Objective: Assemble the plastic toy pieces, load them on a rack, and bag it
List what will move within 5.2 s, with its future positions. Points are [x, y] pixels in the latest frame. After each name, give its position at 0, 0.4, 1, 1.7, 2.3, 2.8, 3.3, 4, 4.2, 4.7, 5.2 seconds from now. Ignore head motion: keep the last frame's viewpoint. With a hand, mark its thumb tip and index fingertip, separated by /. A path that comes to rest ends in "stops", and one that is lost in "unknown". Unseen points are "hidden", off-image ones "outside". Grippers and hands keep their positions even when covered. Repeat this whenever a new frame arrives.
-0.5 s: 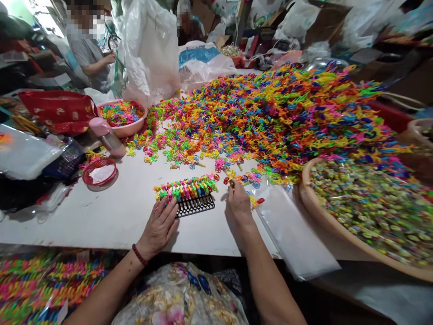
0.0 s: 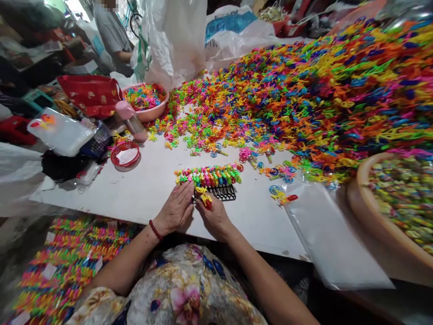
pink toy bicycle with blue and red wheels: [246, 154] [246, 154] [246, 154] [246, 154] [246, 154] [246, 154] [246, 154] [251, 158] [256, 175] [202, 205] [203, 205]
pink and yellow toy bicycle: hidden hidden hidden [249, 183] [201, 198] [200, 203] hidden hidden hidden hidden hidden
left hand: [192, 205]/[196, 186] [192, 206]/[200, 191] [198, 210]/[205, 197] [195, 209]/[202, 195] [194, 209]/[199, 192] [195, 209]/[199, 191] [202, 208]/[206, 195] [201, 208]/[206, 190] stops
right hand: [197, 200]/[196, 200] [195, 201]/[190, 202] [235, 194]/[230, 193] [250, 191]/[248, 186] [196, 200]/[193, 201] [196, 201]/[192, 204] [192, 207]/[187, 199] [253, 163]/[252, 162] [251, 177]/[253, 174] [199, 204]/[198, 207] [201, 205]/[198, 207]

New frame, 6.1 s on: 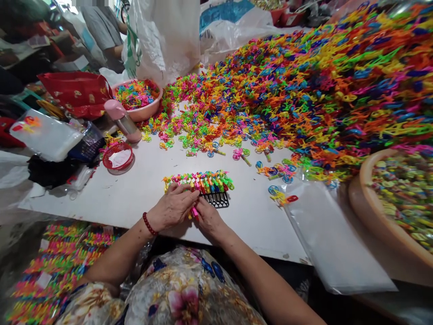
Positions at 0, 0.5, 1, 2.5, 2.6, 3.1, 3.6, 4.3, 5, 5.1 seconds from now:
pink toy bicycle with blue and red wheels: [195, 212] hidden hidden [188, 207] [187, 208] [182, 208] [189, 210] [205, 244] [214, 259] [212, 258]
left hand: [192, 205]/[201, 196] [192, 205]/[200, 195] [197, 213]/[198, 204] [191, 213]/[190, 191] [191, 213]/[190, 190] [190, 216]/[188, 190] [190, 221]/[187, 189] [210, 241]/[210, 230] [212, 243]/[210, 235] [214, 247]/[213, 237]
right hand: [193, 209]/[185, 203] [201, 207]/[194, 200] [246, 161]/[241, 161] [192, 206]/[186, 202] [191, 204]/[185, 199] [192, 206]/[191, 209] [197, 197]/[193, 190] [217, 232]/[214, 227] [229, 250]/[226, 251] [221, 249]/[215, 247]

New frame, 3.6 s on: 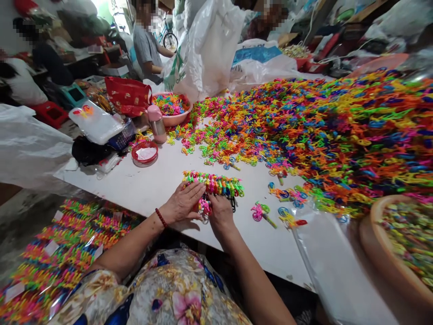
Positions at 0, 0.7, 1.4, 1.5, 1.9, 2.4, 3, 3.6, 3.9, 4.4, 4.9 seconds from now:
pink toy bicycle with blue and red wheels: [204, 209] [219, 229] [221, 242] [220, 241] [219, 241] [221, 247] [221, 246] [222, 246] [222, 247] [222, 245] [220, 241]
left hand: [202, 219]/[206, 189] [222, 238]/[222, 229] [222, 242]/[219, 236] [223, 246]/[221, 239] [224, 246]/[222, 241] [220, 245]/[221, 245] [225, 237]/[219, 240] [225, 245]/[219, 244] [222, 245]/[217, 246] [219, 239]/[216, 246] [217, 230]/[216, 240]
right hand: [209, 201]/[207, 193] [227, 233]/[225, 229] [237, 252]/[234, 253] [229, 249]/[224, 247] [223, 245]/[219, 238] [220, 241]/[223, 241] unknown

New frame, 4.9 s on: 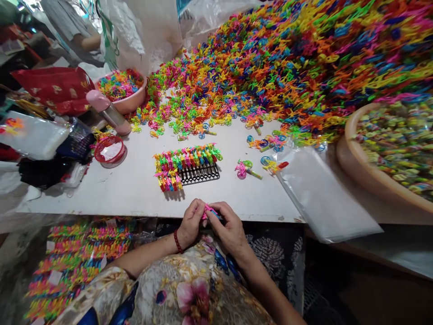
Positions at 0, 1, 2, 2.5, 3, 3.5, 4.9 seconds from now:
pink toy bicycle with blue and red wheels: [208, 212] [203, 195] [184, 177] [187, 180] [194, 176] [194, 171] [183, 177]
left hand: [202, 204]/[205, 213] [183, 204]/[187, 196] [176, 178]/[182, 165] [178, 174]/[195, 169] [184, 171]/[194, 171] [189, 172]/[190, 170] [173, 176]/[181, 168]
right hand: [209, 211]/[207, 207] [203, 198]/[201, 196] [183, 182]/[180, 177] [187, 184]/[182, 177] [189, 183]/[188, 177] [189, 183]/[188, 182] [184, 182]/[179, 180]

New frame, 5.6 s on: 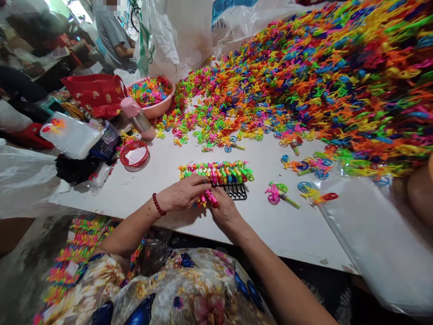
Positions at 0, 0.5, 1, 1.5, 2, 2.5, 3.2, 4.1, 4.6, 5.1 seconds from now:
pink toy bicycle with green wheel: [277, 193] [277, 193] [277, 193] [277, 193] [248, 199] [216, 197] hidden hidden hidden hidden
pink toy bicycle with yellow wheel: [320, 165] [320, 165] [320, 165] [320, 165] [320, 165] [320, 165] [320, 165] [320, 165] [311, 163] [285, 174]
orange toy bicycle with blue wheels: [297, 165] [297, 165] [297, 165] [297, 165] [297, 165] [297, 165] [297, 165] [297, 165] [292, 163] [259, 171]
left hand: [203, 195]/[215, 189] [205, 200]/[216, 189] [209, 200]/[216, 190] [207, 205]/[220, 190] [214, 203]/[212, 198] [213, 200]/[220, 186] [217, 201]/[224, 187] [215, 202]/[217, 193] [208, 197]/[212, 189] [206, 194]/[214, 177]
right hand: [207, 198]/[202, 196] [208, 198]/[202, 194] [209, 200]/[203, 190] [251, 202]/[246, 193] [250, 203]/[245, 198] [212, 197]/[208, 196] [240, 200]/[235, 188] [294, 191]/[286, 185] [295, 171]/[298, 170] [300, 189]/[294, 177]

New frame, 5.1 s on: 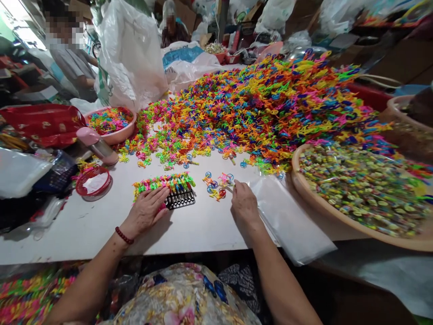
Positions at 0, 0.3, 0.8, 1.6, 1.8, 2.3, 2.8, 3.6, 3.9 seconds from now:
pink toy bicycle with yellow wheel: [226, 181] [209, 196] [169, 205] hidden hidden hidden hidden hidden hidden
orange toy bicycle: [230, 153] [230, 153] [230, 153] [230, 153] [230, 153] [230, 153] [229, 156] [187, 201] [173, 202]
left hand: [166, 208]/[171, 191] [166, 210]/[169, 189] [166, 210]/[168, 188] [167, 214]/[173, 195] [171, 218]/[177, 201] [209, 191]/[206, 196] [211, 195]/[212, 197] [173, 212]/[175, 196] [169, 208]/[170, 189]
right hand: [236, 190]/[232, 182] [199, 199]/[201, 197] [166, 207]/[166, 208] [172, 206]/[166, 199] [205, 199]/[202, 189] [213, 198]/[212, 190] [230, 159]/[229, 159] [182, 203]/[180, 201] [173, 204]/[170, 207]

